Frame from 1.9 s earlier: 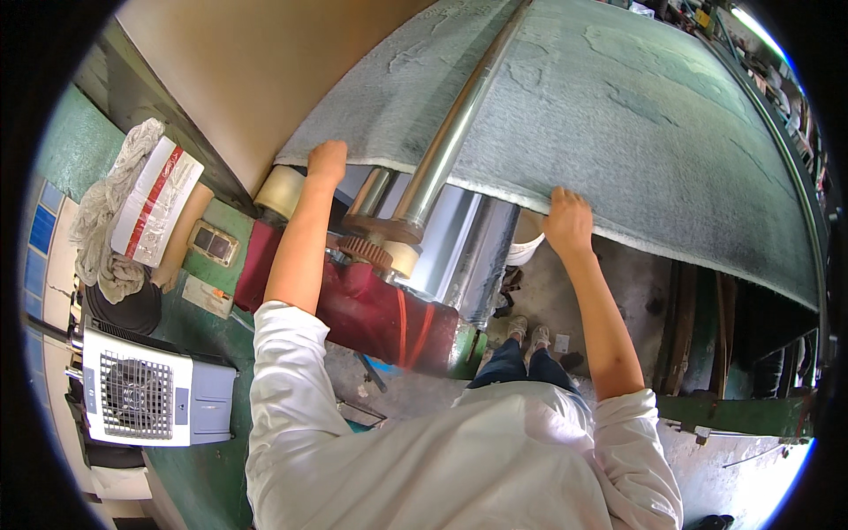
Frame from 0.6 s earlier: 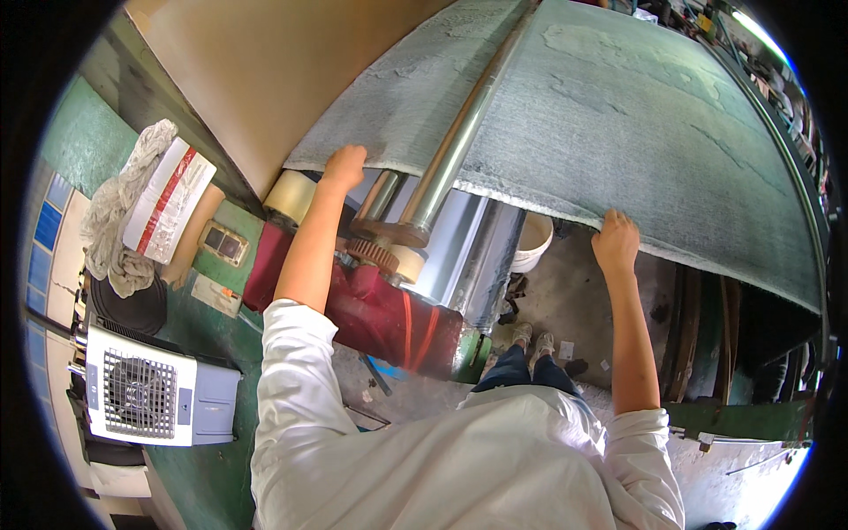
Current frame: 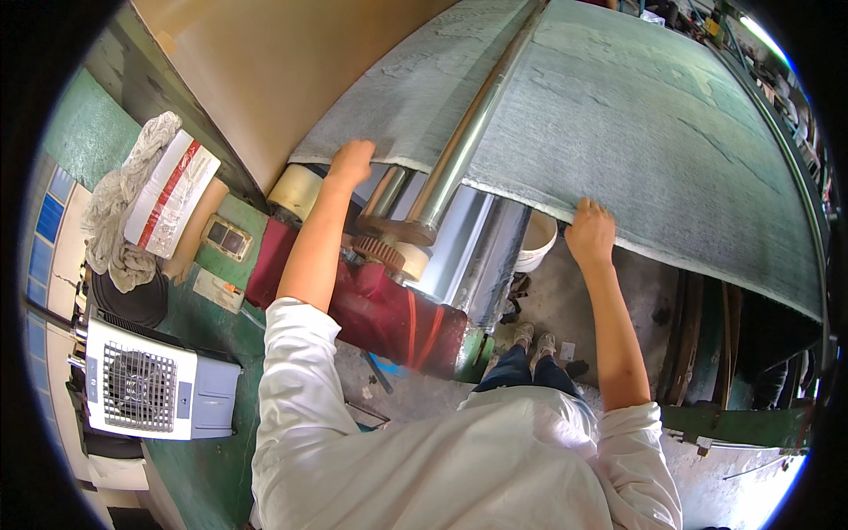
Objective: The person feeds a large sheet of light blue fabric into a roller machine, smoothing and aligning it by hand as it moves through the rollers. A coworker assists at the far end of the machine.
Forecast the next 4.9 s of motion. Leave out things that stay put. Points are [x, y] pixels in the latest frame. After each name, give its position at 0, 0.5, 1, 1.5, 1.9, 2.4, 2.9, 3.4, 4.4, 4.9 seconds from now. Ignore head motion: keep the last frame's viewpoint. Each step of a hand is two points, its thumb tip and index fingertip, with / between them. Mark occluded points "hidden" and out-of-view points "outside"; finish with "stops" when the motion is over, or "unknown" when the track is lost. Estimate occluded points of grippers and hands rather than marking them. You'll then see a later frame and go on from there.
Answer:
large light blue fabric sheet: [586, 109] [583, 107] [579, 108] [586, 130] [586, 129] [582, 131] [583, 127] [572, 122] [609, 119] [673, 125]
left hand: [358, 159]/[368, 152] [363, 149]/[369, 144] [354, 155]/[358, 155] [357, 157]/[368, 147] [347, 159]/[353, 154] [351, 161]/[359, 155] [367, 153]/[377, 147] [350, 160]/[357, 157] [340, 157]/[346, 151] [342, 150]/[349, 146]
right hand: [571, 221]/[583, 212] [549, 214]/[555, 203] [668, 226]/[668, 220] [622, 242]/[625, 239] [603, 231]/[607, 227] [569, 221]/[577, 216] [549, 208]/[551, 205] [520, 203]/[521, 198] [637, 247]/[640, 240] [603, 226]/[606, 226]

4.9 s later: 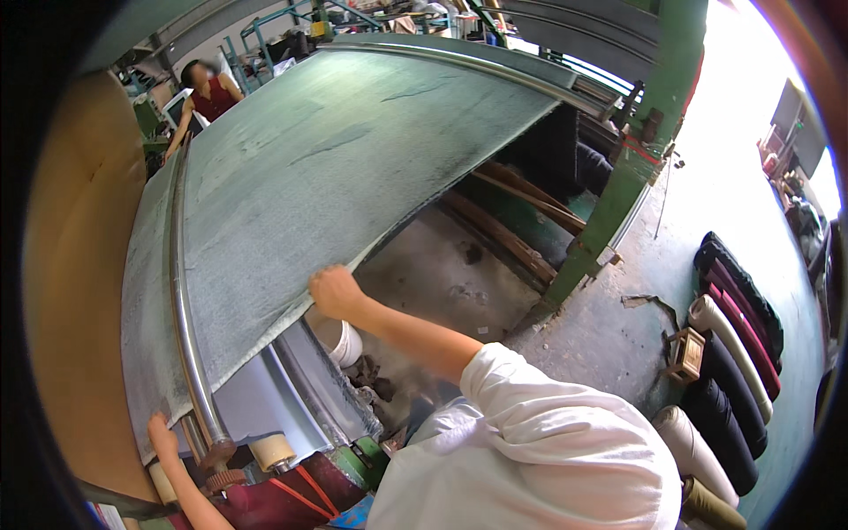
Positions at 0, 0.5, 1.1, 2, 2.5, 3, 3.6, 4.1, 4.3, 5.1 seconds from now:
large light blue fabric sheet: [298, 166] [304, 163] [302, 167] [303, 162] [254, 212] [250, 220] [229, 248] [227, 245] stops
right hand: [319, 296]/[322, 293] [300, 314]/[303, 309] [272, 337]/[275, 333] [240, 366]/[239, 359] [352, 241]/[350, 238] [339, 282]/[336, 277] [311, 305]/[310, 299] [288, 320]/[287, 315] [279, 327]/[278, 322] [315, 267]/[305, 256]

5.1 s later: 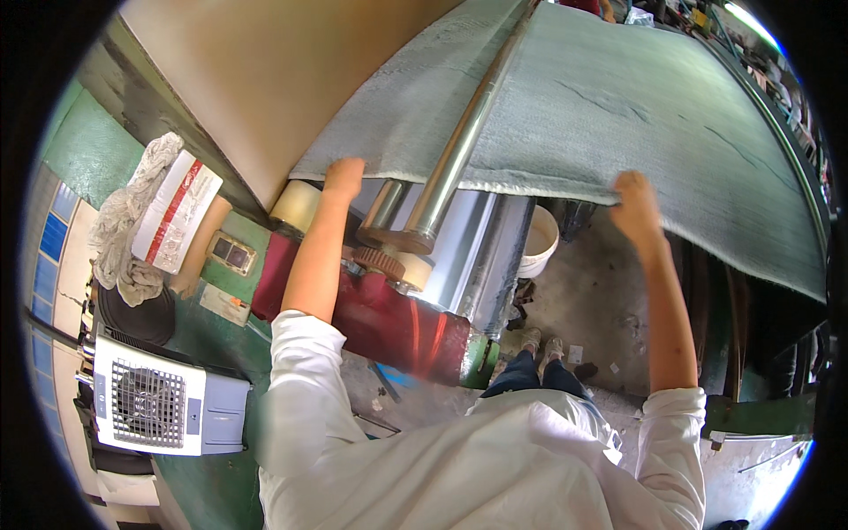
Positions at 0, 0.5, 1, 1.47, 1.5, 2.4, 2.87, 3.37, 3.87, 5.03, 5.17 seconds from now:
large light blue fabric sheet: [567, 106] [589, 122] [604, 128] [592, 128] [590, 128] [585, 130] [582, 124] [598, 130] [648, 136] [674, 135] [669, 131]
left hand: [351, 175]/[357, 170] [351, 175]/[359, 169] [350, 166]/[357, 157] [344, 170]/[349, 166] [342, 171]/[347, 166] [351, 166]/[361, 159] [347, 172]/[354, 165] [345, 171]/[352, 167] [358, 154]/[371, 142] [335, 155]/[339, 154] [330, 156]/[334, 154]
right hand: [617, 203]/[620, 188] [635, 246]/[636, 248] [613, 232]/[615, 235] [584, 230]/[586, 230] [582, 229]/[585, 229] [531, 217]/[535, 213] [686, 219]/[687, 209] [647, 234]/[650, 234] [617, 237]/[622, 239] [556, 214]/[561, 212] [545, 213]/[549, 211]

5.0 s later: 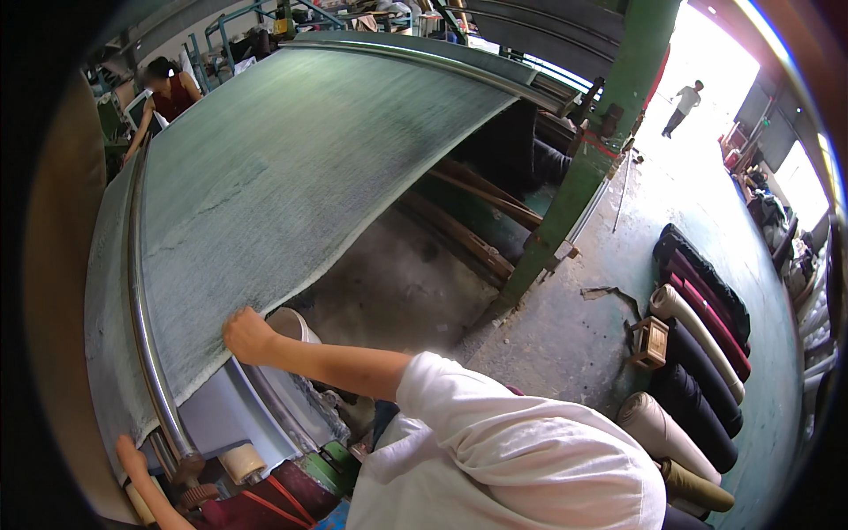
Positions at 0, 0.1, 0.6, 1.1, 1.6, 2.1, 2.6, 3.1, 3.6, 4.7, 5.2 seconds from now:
left hand: [127, 445]/[127, 442] [126, 449]/[126, 445] [134, 444]/[133, 438] [132, 430]/[132, 423] [133, 443]/[133, 438] [131, 436]/[131, 430] [131, 443]/[131, 437] [135, 444]/[134, 438] [135, 435]/[133, 427] [134, 441]/[134, 435] [132, 430]/[131, 422]
right hand: [238, 343]/[240, 337] [232, 351]/[234, 345] [229, 343]/[225, 337] [297, 278]/[300, 277] [272, 304]/[275, 300] [253, 327]/[255, 322] [235, 348]/[236, 341] [215, 369]/[214, 362] [304, 236]/[303, 231] [268, 312]/[269, 306] [252, 331]/[251, 326]

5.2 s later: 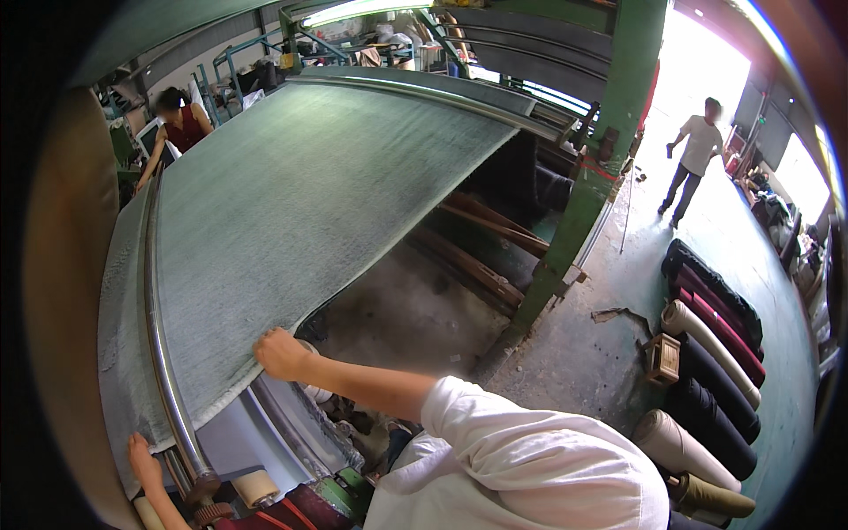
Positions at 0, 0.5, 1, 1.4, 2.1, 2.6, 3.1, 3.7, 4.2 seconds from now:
large light blue fabric sheet: [272, 201] [266, 204] [263, 206] [267, 203] [268, 199] [212, 263] [194, 276] [189, 284] [197, 283]
left hand: [142, 451]/[142, 444] [140, 466]/[140, 463] [145, 470]/[143, 459] [143, 456]/[141, 446] [140, 454]/[140, 444] [150, 469]/[150, 463] [152, 459]/[151, 451] [146, 458]/[141, 445] [151, 467]/[150, 459]
right hand: [269, 361]/[268, 356] [248, 385]/[246, 380] [254, 370]/[242, 363] [325, 299]/[325, 295] [298, 333]/[299, 326] [287, 342]/[284, 337] [270, 357]/[268, 354] [261, 353]/[249, 347] [334, 289]/[334, 288]

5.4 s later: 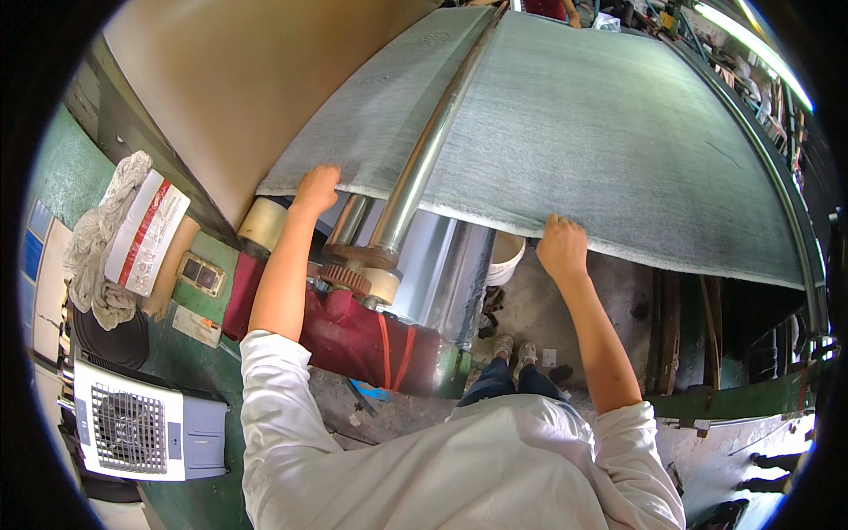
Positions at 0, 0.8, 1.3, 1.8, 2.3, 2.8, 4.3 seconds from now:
large light blue fabric sheet: [550, 122] [545, 128] [541, 130] [540, 138] stops
left hand: [327, 187]/[333, 181] [323, 187]/[329, 182] [310, 188]/[315, 183] [323, 189]/[330, 183] [311, 188]/[314, 183] stops
right hand: [550, 234]/[553, 231] [507, 225]/[509, 216] [617, 244]/[616, 242] [585, 248]/[586, 245] [559, 237]/[561, 233] [531, 228]/[532, 225] [596, 219]/[596, 217]

